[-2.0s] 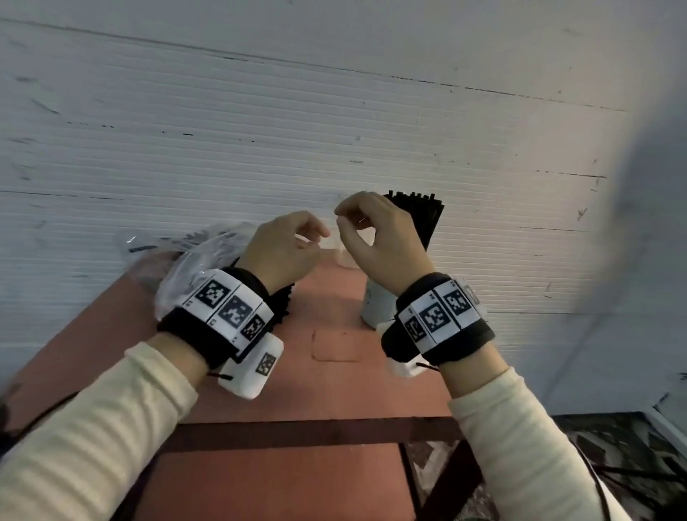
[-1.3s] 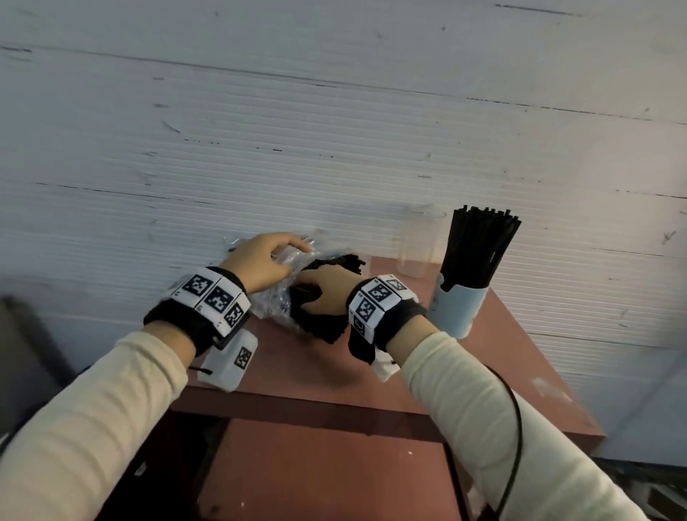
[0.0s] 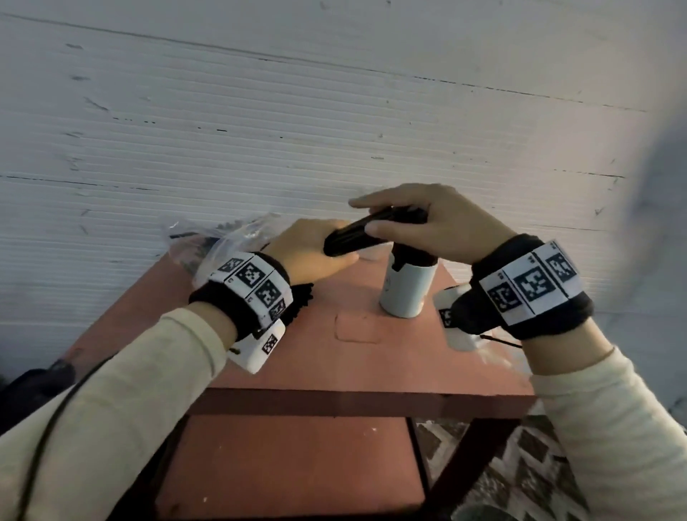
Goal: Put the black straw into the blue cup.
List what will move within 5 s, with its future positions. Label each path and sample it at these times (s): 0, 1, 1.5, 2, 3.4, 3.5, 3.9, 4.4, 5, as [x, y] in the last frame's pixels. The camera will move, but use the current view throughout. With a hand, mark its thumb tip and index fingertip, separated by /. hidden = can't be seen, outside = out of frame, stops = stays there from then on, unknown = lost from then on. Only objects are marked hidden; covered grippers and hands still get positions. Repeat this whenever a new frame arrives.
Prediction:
light blue cup: [407, 287] [407, 287] [407, 287] [410, 290] [408, 302] [408, 300] [407, 302] [404, 300] [407, 305]
bundle of black straws: [370, 230] [369, 267] [411, 262] [476, 179] [457, 190] [457, 190] [449, 189] [452, 193] [469, 202]
left hand: [359, 253]/[351, 248] [402, 280]/[388, 301] [442, 302]/[428, 303] [430, 279]/[403, 216] [455, 276]/[407, 237] [458, 269]/[413, 239] [444, 272]/[410, 243] [437, 266]/[404, 238] [430, 278]/[413, 254]
right hand: [369, 223]/[352, 197] [367, 212]/[385, 166] [390, 248]/[404, 247] [454, 168]/[463, 176] [434, 183]/[448, 200] [433, 184]/[455, 198] [425, 185]/[449, 199] [428, 187]/[440, 204] [450, 188]/[455, 204]

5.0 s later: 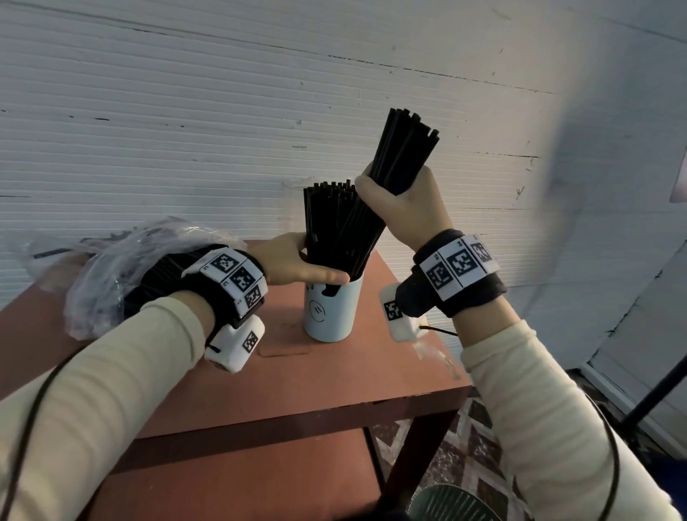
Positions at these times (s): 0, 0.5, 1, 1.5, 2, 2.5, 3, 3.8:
bundle of black straws: [383, 191] [363, 199] [368, 205] [366, 207] [359, 211] [355, 209] [349, 211] [346, 214]
left hand: [351, 278]/[337, 251] [352, 283]/[336, 245] [338, 284]/[330, 261] [338, 290]/[331, 252] [340, 299]/[335, 251] [345, 294]/[335, 246] [342, 290]/[328, 241] [338, 290]/[330, 245]
right hand: [361, 177]/[369, 195] [337, 190]/[353, 207] [344, 195]/[368, 217] [340, 198]/[358, 216] [333, 207]/[350, 222] [333, 200]/[373, 158] [360, 176]/[356, 146] [365, 192]/[373, 155]

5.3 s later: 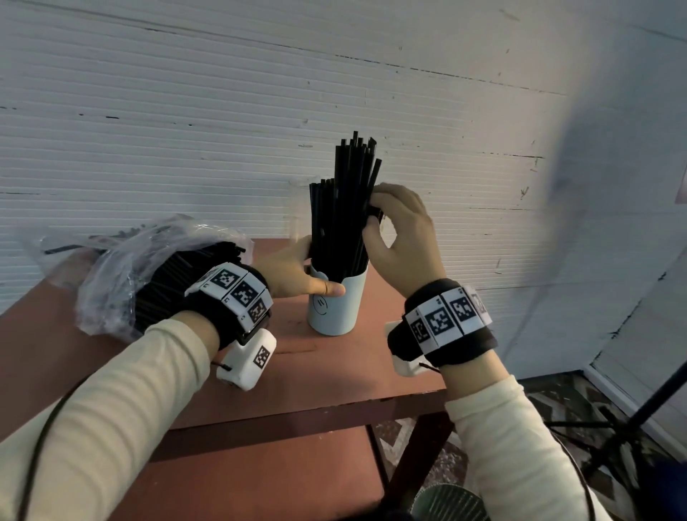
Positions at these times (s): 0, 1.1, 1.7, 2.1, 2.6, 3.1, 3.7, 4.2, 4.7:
left hand: [342, 288]/[334, 243] [352, 297]/[328, 245] [345, 284]/[334, 250] [347, 284]/[326, 249] [348, 285]/[322, 253] [349, 282]/[312, 247] [334, 295]/[312, 250] stops
right hand: [372, 217]/[363, 202] [351, 173]/[347, 138] [353, 192]/[383, 147] [356, 193]/[369, 184] [347, 217]/[349, 220] [343, 213]/[353, 216] [344, 239]/[345, 249] [361, 194]/[356, 197] [352, 227]/[351, 235]

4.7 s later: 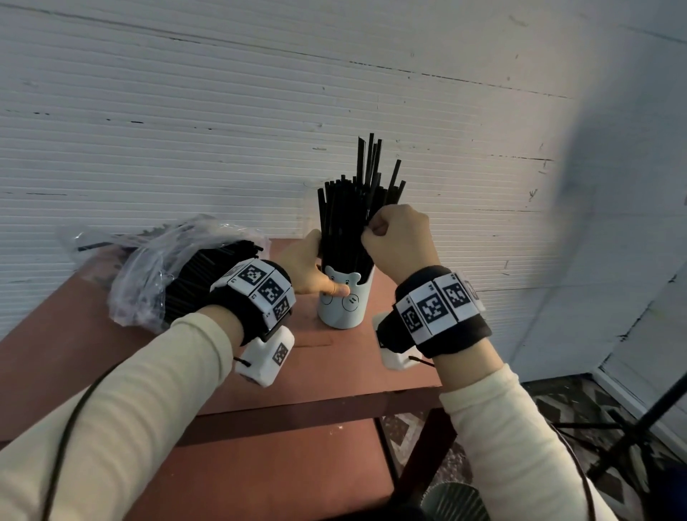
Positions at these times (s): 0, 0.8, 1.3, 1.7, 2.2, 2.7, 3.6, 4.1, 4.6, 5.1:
left hand: [346, 292]/[330, 246] [341, 298]/[337, 246] [338, 295]/[336, 244] [338, 296]/[335, 247] [339, 296]/[333, 246] [339, 295]/[334, 243] [332, 300]/[343, 259] [353, 290]/[342, 247] [341, 291]/[345, 256] [341, 291]/[345, 254]
right hand: [368, 227]/[367, 234] [384, 161]/[372, 144] [384, 167]/[384, 144] [382, 176]/[384, 175] [383, 160]/[385, 165] [374, 187]/[375, 191] [373, 184]/[367, 169] [366, 187]/[355, 176] [358, 171]/[352, 171] [385, 154]/[378, 141]

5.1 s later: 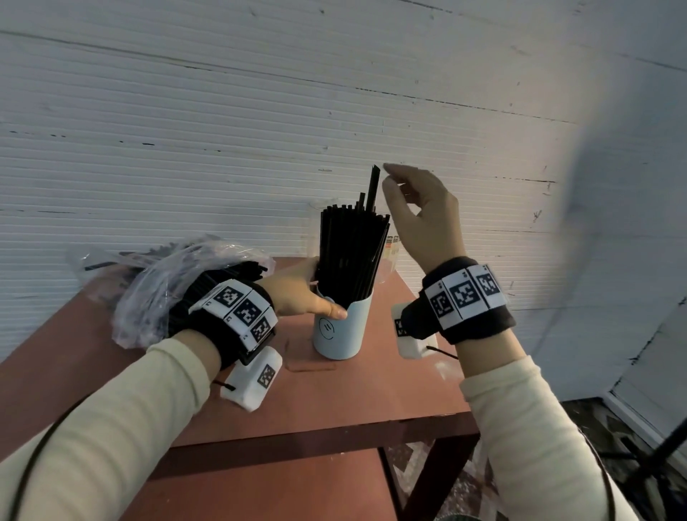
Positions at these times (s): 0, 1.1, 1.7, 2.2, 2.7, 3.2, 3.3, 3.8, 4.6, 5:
single black straw: [369, 211] [460, 153] [424, 207] [391, 220] [377, 211] [365, 246] [367, 250] [367, 258] hidden hidden
left hand: [345, 315]/[349, 277] [351, 318]/[348, 275] [351, 311]/[346, 271] [367, 291]/[348, 264] [364, 297]/[340, 259] [357, 314]/[331, 268] [356, 315]/[330, 269] [355, 312]/[332, 268] [353, 311]/[335, 269] [339, 309]/[320, 258]
right hand: [390, 180]/[383, 168] [476, 166]/[497, 115] [393, 237]/[396, 237] [368, 269]/[375, 269] [379, 173]/[387, 131] [368, 208]/[361, 182] [372, 209]/[366, 194] [376, 225]/[369, 217] [358, 226]/[390, 181] [337, 297]/[343, 269]

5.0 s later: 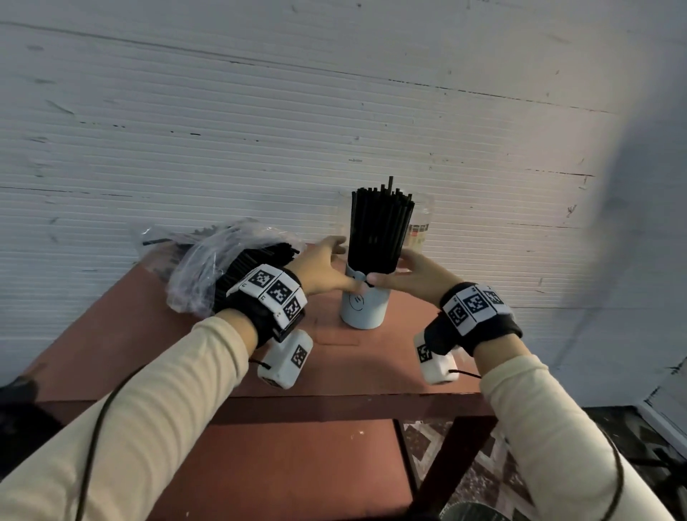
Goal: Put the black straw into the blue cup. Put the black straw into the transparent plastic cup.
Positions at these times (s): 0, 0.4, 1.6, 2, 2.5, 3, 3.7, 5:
light blue cup: [366, 300] [346, 288] [307, 233] stops
transparent plastic cup: [333, 218] [333, 218] [333, 218] [344, 217] [358, 232] [352, 267] [349, 259] [349, 259]
bundle of black straws: hidden hidden hidden hidden hidden hidden [235, 270] [315, 274]
left hand: [366, 290]/[349, 242] [251, 232]/[251, 210] [247, 237]/[259, 223] [251, 237]/[265, 221] [243, 250]/[269, 235] [219, 272]/[253, 250] [200, 237]/[239, 217] [303, 310]/[321, 257]
right hand: [364, 277]/[371, 253] [344, 270]/[357, 248] [334, 212]/[370, 205] [339, 211]/[378, 210] [353, 229]/[383, 219] [345, 259]/[379, 244] [217, 259]/[235, 260] [327, 296]/[294, 283]

